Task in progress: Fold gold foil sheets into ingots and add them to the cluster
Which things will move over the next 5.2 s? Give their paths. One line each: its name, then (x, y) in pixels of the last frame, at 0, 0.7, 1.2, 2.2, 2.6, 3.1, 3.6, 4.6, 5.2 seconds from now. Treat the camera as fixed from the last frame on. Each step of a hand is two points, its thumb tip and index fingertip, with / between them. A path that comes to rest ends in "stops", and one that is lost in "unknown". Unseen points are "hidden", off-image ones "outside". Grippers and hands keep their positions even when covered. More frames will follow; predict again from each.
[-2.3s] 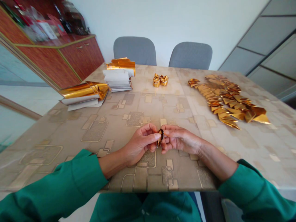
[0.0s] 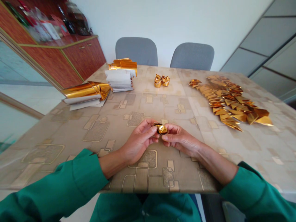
folded gold foil ingot: (161, 128) (164, 131) (163, 132) (158, 122) (162, 126) (161, 126) (159, 126) (162, 130) (160, 127)
left hand: (159, 127)/(157, 124) (159, 132)/(160, 126) (161, 130)/(165, 125) (157, 125)/(154, 124) (163, 130)/(158, 129) (162, 129)/(156, 130) (161, 128)/(161, 127) (161, 129)/(159, 128) (160, 129)/(156, 126)
right hand: (163, 139)/(162, 132) (169, 127)/(169, 132) (167, 128)/(167, 132) (163, 134)/(163, 122) (161, 130)/(163, 129) (165, 127)/(164, 129) (165, 132)/(164, 134) (166, 127)/(167, 130) (162, 134)/(165, 132)

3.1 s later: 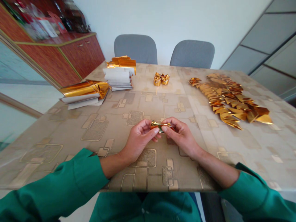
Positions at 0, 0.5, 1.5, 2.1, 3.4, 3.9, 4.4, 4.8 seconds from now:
right hand: (164, 126)/(163, 128) (164, 131)/(164, 133) (165, 126)/(167, 129) (161, 133)/(164, 131) (161, 129)/(168, 133) (161, 128)/(167, 133) (161, 127)/(166, 133) (159, 129)/(167, 134)

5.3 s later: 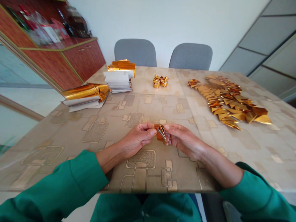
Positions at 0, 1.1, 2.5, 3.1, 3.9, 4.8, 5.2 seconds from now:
folded gold foil ingot: (161, 133) (158, 138) (159, 132) (157, 134) (155, 132) (159, 133) (161, 131)
left hand: (158, 132)/(155, 133) (161, 136)/(157, 140) (156, 132)/(155, 131) (159, 132)/(153, 132) (159, 131)/(153, 132) (160, 134)/(155, 134) (159, 132)/(158, 131)
right hand: (163, 127)/(164, 136) (164, 133)/(162, 135) (162, 131)/(163, 135) (160, 131)/(160, 135) (159, 131)/(160, 135) stops

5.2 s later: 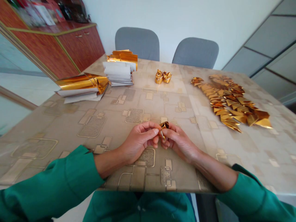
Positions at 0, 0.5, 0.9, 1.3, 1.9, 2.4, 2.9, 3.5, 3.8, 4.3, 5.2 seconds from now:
left hand: (161, 130)/(160, 130) (161, 131)/(160, 125) (159, 130)/(158, 125) (158, 130)/(159, 123) (160, 132)/(160, 123) (159, 132)/(161, 128) (161, 133)/(162, 135) (160, 133)/(163, 133) (161, 133)/(164, 135) (162, 133)/(164, 134) (159, 128)/(158, 126)
right hand: (160, 131)/(162, 133) (162, 127)/(159, 129) (160, 129)/(161, 132) (162, 126)/(162, 132) (162, 129)/(162, 132) (161, 128)/(163, 133) (162, 129)/(163, 135) (160, 133)/(161, 135) (163, 130)/(163, 135) (163, 126)/(162, 135) (167, 125)/(168, 134)

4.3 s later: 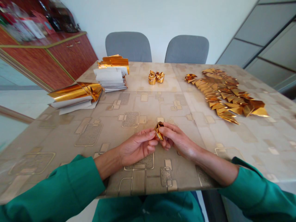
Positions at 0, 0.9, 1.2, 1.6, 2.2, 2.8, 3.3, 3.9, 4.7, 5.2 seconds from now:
folded gold foil ingot: (160, 131) (157, 128) (156, 129) (158, 131) (156, 127) (154, 123) (158, 133) (158, 133) (158, 132) (155, 124)
left hand: (157, 134)/(160, 134) (154, 129)/(154, 128) (155, 131)/(154, 128) (156, 133)/(156, 126) (154, 131)/(154, 126) (152, 130)/(152, 123) (151, 128)/(153, 124) (155, 129)/(156, 127) (155, 129)/(154, 126) (152, 123)/(153, 120)
right hand: (158, 127)/(159, 136) (162, 126)/(164, 134) (161, 126)/(165, 133) (160, 129)/(160, 133) (161, 125)/(161, 133) (160, 132)/(157, 128) (161, 129)/(158, 129) (161, 129)/(158, 136) (160, 128)/(158, 137) (155, 129)/(159, 124)

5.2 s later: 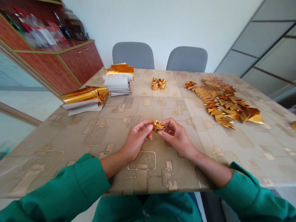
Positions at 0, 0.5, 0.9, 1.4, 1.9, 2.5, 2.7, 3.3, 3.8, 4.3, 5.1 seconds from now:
folded gold foil ingot: (158, 126) (162, 109) (165, 92) (162, 85) (162, 85) stops
gold foil sheet with white back: (81, 94) (81, 94) (81, 94) (81, 94) (81, 94) (81, 94) (81, 94) (81, 94) (81, 94) (79, 96) (156, 133)
left hand: (155, 126)/(155, 123) (150, 126)/(151, 120) (151, 129)/(154, 124) (150, 130)/(155, 126) (150, 129)/(155, 126) (121, 108)/(127, 106) (95, 104)/(100, 102) (79, 105)/(83, 107) (76, 100)/(75, 101) (75, 98)/(79, 90) (145, 128)/(142, 114)
right hand: (158, 131)/(161, 127) (164, 112)/(164, 110) (167, 94)/(166, 91) (164, 89)/(164, 85) (165, 90)/(165, 85) (170, 116)/(172, 118) (168, 118)/(171, 120) (165, 122)/(166, 124) (164, 123)/(166, 125) (163, 124)/(163, 122) (167, 128)/(166, 115)

